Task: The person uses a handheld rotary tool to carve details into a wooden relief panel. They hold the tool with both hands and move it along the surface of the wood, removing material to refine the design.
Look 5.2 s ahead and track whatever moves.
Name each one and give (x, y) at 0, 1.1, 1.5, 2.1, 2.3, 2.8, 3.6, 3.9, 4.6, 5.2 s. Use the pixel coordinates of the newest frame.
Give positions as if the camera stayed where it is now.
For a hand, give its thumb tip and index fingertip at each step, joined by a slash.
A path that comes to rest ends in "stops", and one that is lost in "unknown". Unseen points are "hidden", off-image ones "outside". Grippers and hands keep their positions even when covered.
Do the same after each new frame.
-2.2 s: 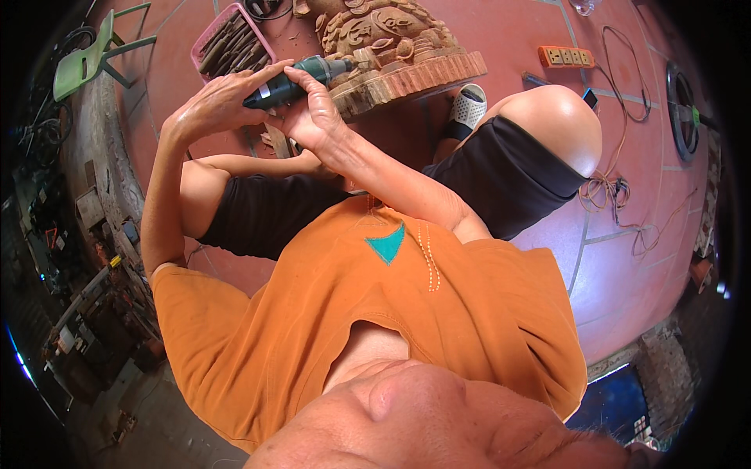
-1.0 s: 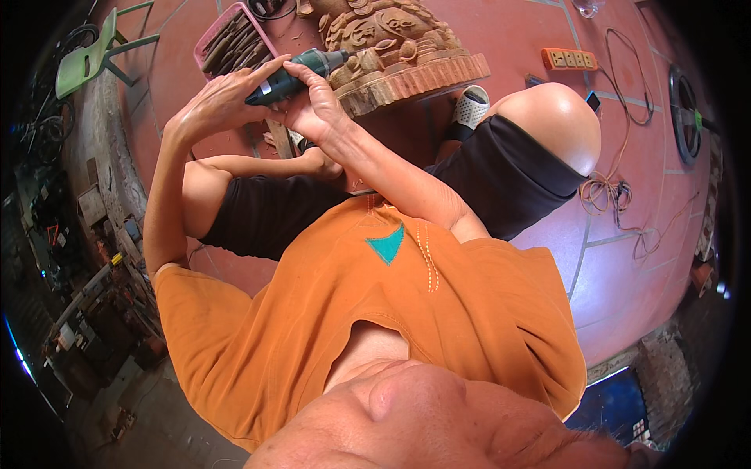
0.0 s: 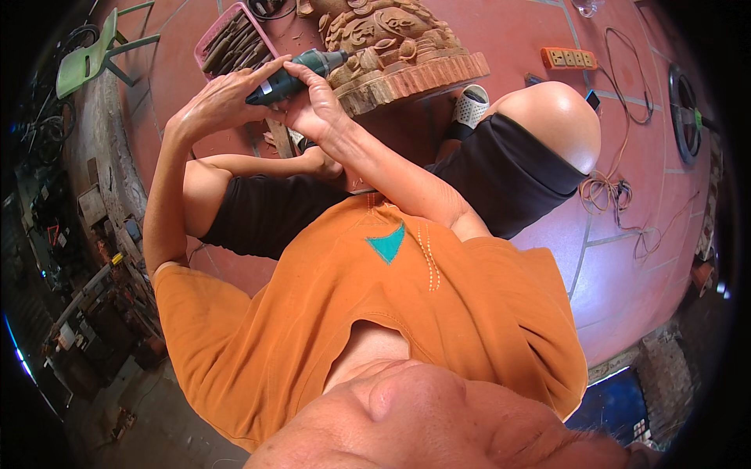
left hand: (268, 115)/(285, 56) (264, 122)/(284, 62) (269, 127)/(287, 67) (265, 123)/(282, 60) (268, 123)/(286, 56) (266, 126)/(281, 59) (244, 110)/(248, 76) (251, 109)/(253, 74) (246, 123)/(252, 83) (273, 123)/(281, 54)
right hand: (290, 64)/(280, 64) (288, 71)/(279, 70) (291, 73)/(279, 74) (283, 75)/(278, 71) (280, 77)/(275, 74) (289, 73)/(286, 71) (315, 48)/(310, 50) (315, 50)/(309, 50) (300, 59)/(297, 62) (267, 89)/(263, 87)

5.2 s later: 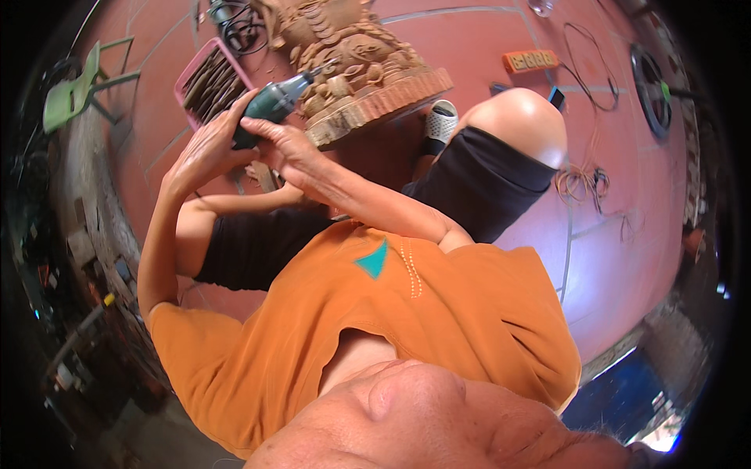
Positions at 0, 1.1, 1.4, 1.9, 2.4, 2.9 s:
dark green rotary carving tool: (270, 107) (201, 77) (192, 89) (194, 88) (200, 82) (167, 91)
left hand: (253, 156)/(256, 89) (201, 110)/(195, 72) (194, 114)/(186, 85) (196, 113)/(188, 86) (202, 112)/(193, 81) (171, 117)/(158, 94)
right hand: (245, 124)/(242, 122) (580, 98)/(584, 95) (549, 134)/(559, 126) (548, 132)/(553, 115) (550, 126)/(551, 114) (534, 113)/(537, 114)

